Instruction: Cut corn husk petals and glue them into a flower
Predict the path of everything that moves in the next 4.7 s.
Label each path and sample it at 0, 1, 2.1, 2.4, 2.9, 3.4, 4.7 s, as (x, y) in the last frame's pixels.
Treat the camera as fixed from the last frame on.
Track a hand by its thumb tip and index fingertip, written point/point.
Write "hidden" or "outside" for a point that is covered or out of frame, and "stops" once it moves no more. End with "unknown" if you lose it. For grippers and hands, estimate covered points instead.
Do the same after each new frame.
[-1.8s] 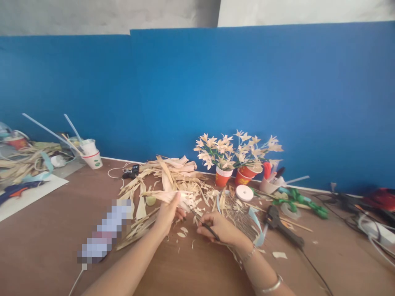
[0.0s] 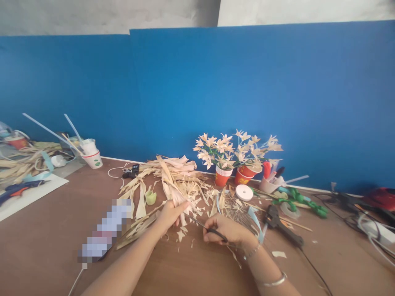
black-handled scissors: (209, 229) (213, 222) (211, 223) (212, 232) stops
large pale corn husk: (175, 197) (167, 195) (169, 199) stops
left hand: (189, 202)/(181, 217) (171, 196)/(164, 182) (191, 219)/(193, 223) (193, 215)/(196, 218) (194, 212)/(196, 209) (192, 214)/(196, 206) (194, 210)/(194, 214)
right hand: (205, 240)/(205, 242) (211, 228)/(217, 215) (213, 232)/(211, 219) (201, 218)/(197, 217) (200, 218)/(198, 218) (198, 217)/(199, 217) (196, 215)/(197, 215)

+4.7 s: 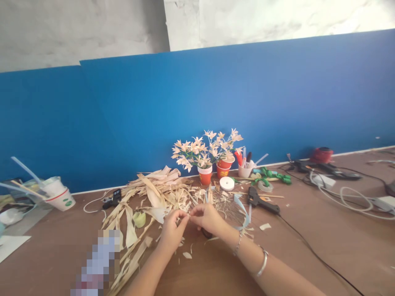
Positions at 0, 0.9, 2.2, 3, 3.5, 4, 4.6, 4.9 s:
black-handled scissors: (207, 231) (207, 231) (207, 231) (207, 231) (202, 218) (199, 216) (190, 219) (190, 219)
small corn husk piece: (188, 215) (189, 214) (191, 217) (192, 221) (185, 213) (184, 211) (179, 210) (178, 210)
left hand: (186, 216)/(187, 219) (186, 216)/(187, 221) (193, 220)/(191, 225) (194, 227)/(190, 229) (187, 214)/(185, 216) (183, 209)/(182, 213) (177, 207)/(176, 208) (178, 207)/(176, 209)
right hand: (189, 219)/(190, 220) (192, 218)/(191, 213) (195, 220)/(194, 222) (196, 225)/(195, 225) (212, 227)/(206, 215) (206, 223)/(203, 219) (184, 227)/(185, 220) (183, 227)/(185, 220)

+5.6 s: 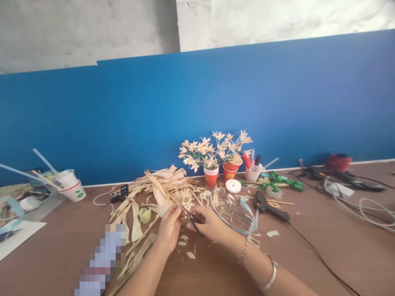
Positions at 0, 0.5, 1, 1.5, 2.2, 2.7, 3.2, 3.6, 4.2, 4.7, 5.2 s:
black-handled scissors: (193, 219) (194, 218) (198, 217) (202, 211) (202, 210) (196, 221) (195, 222) (195, 222) (195, 220) (197, 221) (201, 222)
small corn husk piece: (184, 210) (183, 209) (186, 212) (194, 216) (193, 213) (186, 210) stops
left hand: (183, 207)/(181, 209) (184, 208)/(182, 209) (186, 210)/(184, 210) (196, 219)/(193, 221) (193, 213)/(191, 214) (185, 207)/(184, 208) (185, 208)/(184, 209) (185, 208)/(183, 209) (184, 208)/(184, 208) (184, 210)/(183, 210) (186, 212)/(184, 213)
right hand: (187, 227)/(188, 217) (190, 227)/(191, 219) (197, 226)/(196, 219) (196, 217)/(197, 205) (193, 212)/(198, 202) (188, 227)/(190, 219) (188, 228)/(189, 221) (187, 227)/(189, 222) (188, 228)/(192, 222) (191, 230)/(195, 224) (194, 232)/(198, 226)

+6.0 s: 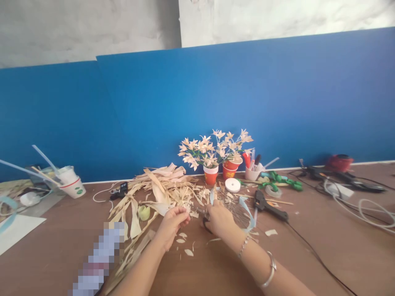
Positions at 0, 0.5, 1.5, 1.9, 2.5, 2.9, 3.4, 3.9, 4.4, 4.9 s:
small corn husk piece: (188, 211) (192, 213) (191, 215) (191, 212) (191, 212) (177, 205) (177, 204) (188, 209) (191, 212) (191, 213)
small corn husk petal: (183, 235) (183, 235) (183, 235) (183, 235) (183, 235) (183, 235) (182, 236) (192, 211) stops
left hand: (190, 214)/(188, 215) (193, 219)/(192, 219) (188, 217)/(190, 222) (189, 215)/(191, 221) (187, 214)/(189, 219) (176, 204)/(178, 214) (177, 204)/(178, 215) (183, 214)/(191, 209) (189, 214)/(192, 216) (189, 214)/(189, 221)
right hand: (207, 223)/(207, 213) (199, 218)/(194, 213) (203, 211)/(200, 212) (195, 215)/(193, 217) (198, 212)/(196, 213) (199, 219)/(198, 225) (187, 231)/(186, 235) (196, 210)/(197, 217) (197, 211)/(195, 214) (196, 214)/(194, 216)

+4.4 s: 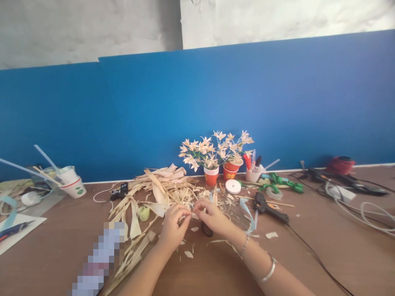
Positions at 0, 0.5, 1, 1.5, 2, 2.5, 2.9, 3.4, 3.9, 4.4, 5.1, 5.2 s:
small corn husk petal: (194, 215) (191, 215) (191, 213) (177, 207) (174, 204) hidden hidden hidden hidden hidden hidden hidden
small corn husk petal: (182, 243) (182, 243) (182, 243) (182, 243) (180, 243) (189, 214) (190, 214) (192, 215) (192, 213) (176, 207) (174, 204) (174, 205)
left hand: (189, 215)/(192, 217) (189, 216)/(189, 223) (188, 215)/(189, 221) (178, 209)/(179, 212) (174, 204)/(174, 214) (186, 214)/(190, 215) (188, 215)/(189, 220) (187, 215)/(189, 222) (189, 215)/(190, 221) (177, 208)/(178, 211) (174, 204)/(174, 214) (175, 205)/(176, 213)
right hand: (198, 213)/(195, 216) (196, 215)/(194, 217) (196, 214)/(193, 214) (200, 215)/(198, 220) (182, 244)/(184, 245) (194, 220)/(192, 223) (194, 214)/(193, 216) (196, 215)/(195, 219) (195, 215)/(193, 217) (198, 217)/(197, 223) (190, 253)/(189, 248) (191, 247)/(189, 247)

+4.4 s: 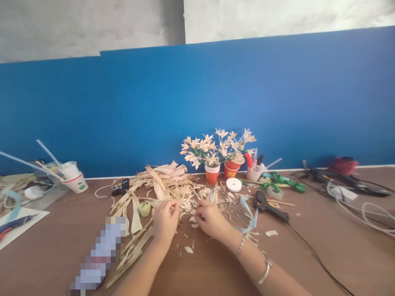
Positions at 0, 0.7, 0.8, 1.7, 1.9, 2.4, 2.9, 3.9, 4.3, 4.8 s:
black-handled scissors: (207, 220) (207, 220) (207, 220) (207, 220) (207, 220) (207, 220) (207, 220) (203, 215) (203, 215) (191, 217)
small corn husk petal: (189, 250) hidden hidden (192, 212) (191, 212) (192, 212) (192, 210) (187, 207) (182, 205) (185, 204)
left hand: (177, 204)/(179, 207) (175, 201)/(175, 211) (175, 201)/(176, 209) (188, 213)/(188, 216) (188, 211)/(188, 216) (190, 212)/(189, 216) (191, 211)/(190, 215) (187, 206)/(185, 209) (183, 203)/(183, 207) (182, 203)/(180, 205)
right hand: (199, 214)/(197, 220) (190, 249)/(189, 244) (191, 243)/(189, 242) (194, 210)/(196, 215) (194, 211)/(196, 216) (195, 209)/(197, 215) (194, 208)/(197, 214) (213, 221)/(208, 211) (210, 220)/(207, 211) (185, 225)/(187, 216)

